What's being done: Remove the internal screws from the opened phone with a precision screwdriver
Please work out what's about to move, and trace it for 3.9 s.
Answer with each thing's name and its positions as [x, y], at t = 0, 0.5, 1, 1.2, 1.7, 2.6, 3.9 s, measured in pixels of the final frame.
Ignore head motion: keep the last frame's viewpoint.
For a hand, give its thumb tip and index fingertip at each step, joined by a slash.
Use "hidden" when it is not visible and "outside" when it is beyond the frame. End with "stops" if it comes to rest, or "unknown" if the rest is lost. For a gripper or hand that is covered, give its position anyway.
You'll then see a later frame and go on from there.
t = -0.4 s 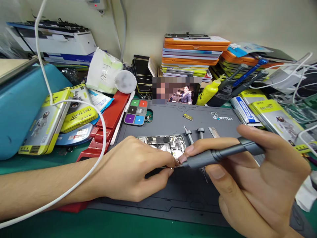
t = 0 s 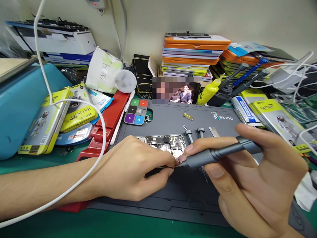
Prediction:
right hand: [205, 160]/[229, 122] [205, 157]/[226, 123] [207, 159]/[235, 116] [207, 159]/[231, 119] [205, 157]/[229, 118] [208, 160]/[190, 155] [205, 159]/[226, 125]

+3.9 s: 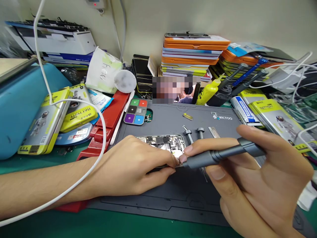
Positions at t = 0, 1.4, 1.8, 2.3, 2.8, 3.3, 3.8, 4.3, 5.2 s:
gray precision screwdriver: [218, 155] [220, 154] [219, 153] [199, 141] [193, 142] [193, 148] [192, 152] [192, 150] [218, 137]
left hand: [169, 168]/[173, 169] [169, 168]/[173, 168] [169, 168]/[173, 168] [172, 179]/[166, 180] [169, 180]/[165, 183] [172, 181]/[174, 185] [165, 175]/[162, 187] [165, 169]/[162, 179] [175, 162]/[179, 165]
right hand: [204, 159]/[225, 125] [223, 152]/[207, 140] [213, 155]/[208, 135] [194, 152]/[207, 119] [190, 153]/[198, 122] [204, 153]/[193, 128] [204, 154]/[195, 129] [197, 157]/[192, 130] [216, 141]/[234, 108]

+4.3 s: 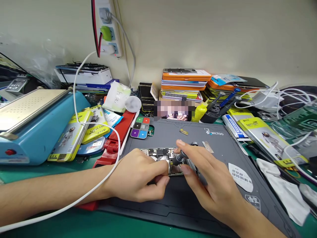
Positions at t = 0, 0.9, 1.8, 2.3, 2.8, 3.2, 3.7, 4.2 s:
gray precision screwdriver: [180, 157] [199, 148] [194, 148] [194, 147] [194, 147] [193, 148] [192, 149] [202, 143]
left hand: [162, 175]/[159, 183] [170, 169]/[173, 172] [169, 168]/[176, 170] [170, 171]/[176, 171] [170, 171]/[176, 172] [170, 171]/[175, 172] [170, 172]/[175, 174] [166, 166]/[165, 170]
right hand: [187, 165]/[177, 142] [197, 151]/[207, 127] [195, 150]/[204, 127] [193, 149]/[201, 126] [193, 151]/[202, 127] [193, 151]/[201, 126] [192, 151]/[199, 126] [201, 144]/[211, 120]

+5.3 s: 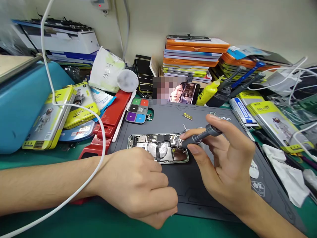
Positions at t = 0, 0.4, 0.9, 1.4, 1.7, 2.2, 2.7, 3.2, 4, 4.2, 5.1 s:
gray precision screwdriver: [199, 138] [193, 137] [202, 134] [214, 137] [217, 138] [213, 134] [210, 133] [210, 133] [207, 135] [206, 135] [203, 136]
left hand: [175, 200]/[160, 196] [175, 200]/[157, 196] [175, 195]/[158, 192] [178, 169]/[184, 167] [175, 159]/[180, 164] [177, 157]/[188, 159] [175, 159]/[191, 160] [176, 161]/[191, 160] [176, 163]/[189, 167] [176, 161]/[188, 164] [176, 164]/[187, 166]
right hand: [190, 146]/[207, 116] [185, 147]/[200, 118] [191, 145]/[212, 116] [215, 142]/[235, 106] [215, 147]/[241, 109] [220, 136]/[233, 107] [216, 134]/[225, 107] [215, 131]/[223, 107] [214, 131]/[219, 107] [214, 129]/[216, 106] [212, 133]/[212, 109]

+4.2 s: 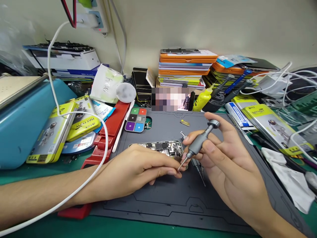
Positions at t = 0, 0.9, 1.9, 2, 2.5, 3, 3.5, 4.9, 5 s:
gray precision screwdriver: [200, 142] [196, 143] [189, 142] [188, 142] [182, 145] [181, 146] [183, 149] [205, 179] [205, 178]
opened phone with exposed internals: [160, 149] [160, 149] [160, 149] [160, 149] [160, 149] [160, 149] [160, 149] [162, 149] [167, 149]
left hand: [173, 169]/[185, 172] [173, 172]/[184, 174] [166, 175]/[169, 171] [167, 175]/[169, 170] [167, 174]/[169, 171] [169, 173]/[169, 170] [172, 171]/[163, 175] [161, 160]/[161, 134] [168, 158]/[167, 133]
right hand: [206, 137]/[207, 114] [204, 140]/[203, 117] [184, 151]/[192, 122] [183, 152]/[190, 123] [179, 155]/[183, 127] [191, 152]/[179, 131] [188, 155]/[179, 132] [199, 178]/[219, 171] [198, 177]/[218, 173]

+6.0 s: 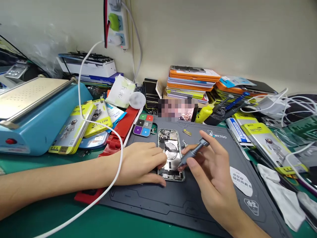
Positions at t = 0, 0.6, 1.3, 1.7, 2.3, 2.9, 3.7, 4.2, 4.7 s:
gray precision screwdriver: [194, 151] [193, 154] [193, 154] [194, 153] [182, 167] [171, 168] [174, 170] [185, 167] [186, 171]
left hand: [167, 188]/[158, 168] [167, 179]/[154, 165] [165, 176]/[154, 169] [162, 171]/[156, 171] [164, 178]/[156, 168] [165, 175]/[155, 168] [168, 171]/[156, 169] [167, 170]/[163, 170] [161, 167]/[163, 169]
right hand: [192, 159]/[200, 132] [191, 162]/[202, 134] [188, 162]/[198, 135] [189, 161]/[200, 134] [178, 177]/[183, 151] [171, 176]/[168, 154] [183, 181]/[173, 156] [183, 178]/[193, 153] [183, 181]/[193, 156]

